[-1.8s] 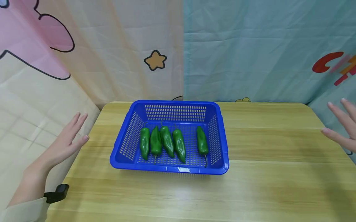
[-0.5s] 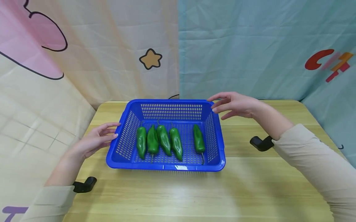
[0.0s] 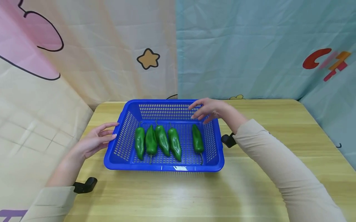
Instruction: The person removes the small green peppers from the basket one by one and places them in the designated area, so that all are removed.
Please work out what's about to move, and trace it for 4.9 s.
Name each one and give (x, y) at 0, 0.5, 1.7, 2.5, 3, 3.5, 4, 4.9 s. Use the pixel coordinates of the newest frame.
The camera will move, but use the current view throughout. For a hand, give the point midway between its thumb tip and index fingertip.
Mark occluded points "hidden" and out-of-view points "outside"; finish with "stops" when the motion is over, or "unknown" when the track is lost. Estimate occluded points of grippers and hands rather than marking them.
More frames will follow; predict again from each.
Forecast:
green pepper: (197, 139) (197, 139) (188, 138) (185, 129) (190, 122) (199, 117) (209, 115) (229, 114)
right hand: (189, 113) (186, 122) (181, 131) (180, 119) (185, 112) (195, 107) (205, 105) (227, 104)

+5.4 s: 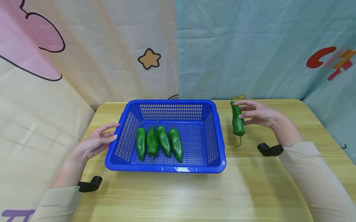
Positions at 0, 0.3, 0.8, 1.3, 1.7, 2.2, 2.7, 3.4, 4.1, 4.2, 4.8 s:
green pepper: (238, 120) (238, 124) (238, 129) (234, 129) (232, 127) (230, 127) stops
right hand: (236, 111) (236, 115) (236, 121) (232, 121) (231, 118) (230, 118) (230, 117) (233, 112) (223, 107) (220, 106) (201, 107)

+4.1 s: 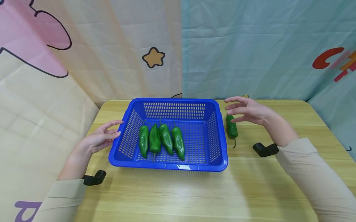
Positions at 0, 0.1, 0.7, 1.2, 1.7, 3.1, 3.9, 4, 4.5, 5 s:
green pepper: (179, 142) (179, 142) (179, 142) (179, 142) (179, 142) (179, 143) (175, 141) (175, 140) (172, 134) (179, 123)
right hand: (226, 107) (223, 106) (204, 106) (189, 109) (177, 117) (174, 138) (172, 133) (172, 133) (170, 126) (178, 115)

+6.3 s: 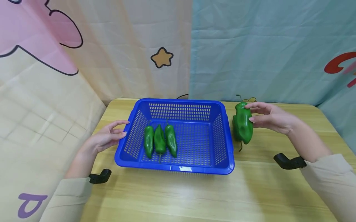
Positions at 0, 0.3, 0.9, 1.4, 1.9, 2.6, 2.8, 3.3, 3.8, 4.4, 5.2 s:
green pepper: (244, 123) (252, 127) (258, 135) (255, 138) (252, 136) (248, 131) stops
right hand: (248, 114) (256, 119) (263, 129) (260, 132) (257, 130) (251, 126) (252, 125) (257, 119) (249, 109) (230, 106) (201, 111)

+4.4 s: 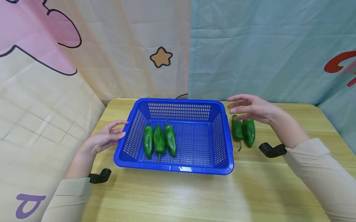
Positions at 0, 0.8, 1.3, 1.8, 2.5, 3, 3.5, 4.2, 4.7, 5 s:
green pepper: (170, 139) (170, 139) (170, 139) (170, 139) (170, 141) (170, 140) (168, 135) (170, 127) (179, 118) (187, 114)
right hand: (229, 105) (201, 111) (184, 117) (171, 125) (165, 137) (166, 135) (166, 130) (168, 120) (178, 112) (187, 107)

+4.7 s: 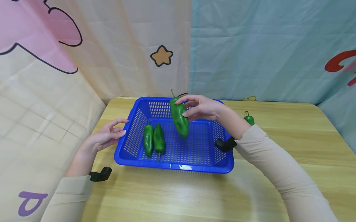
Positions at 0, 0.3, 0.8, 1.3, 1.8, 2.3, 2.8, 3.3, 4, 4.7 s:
green pepper: (179, 117) (187, 113) (203, 108) (222, 107) (237, 108) (247, 111) (256, 114) (262, 120) (265, 128) (261, 132)
right hand: (178, 111) (188, 106) (204, 101) (224, 100) (241, 100) (252, 103) (260, 107) (268, 114) (270, 123) (264, 126)

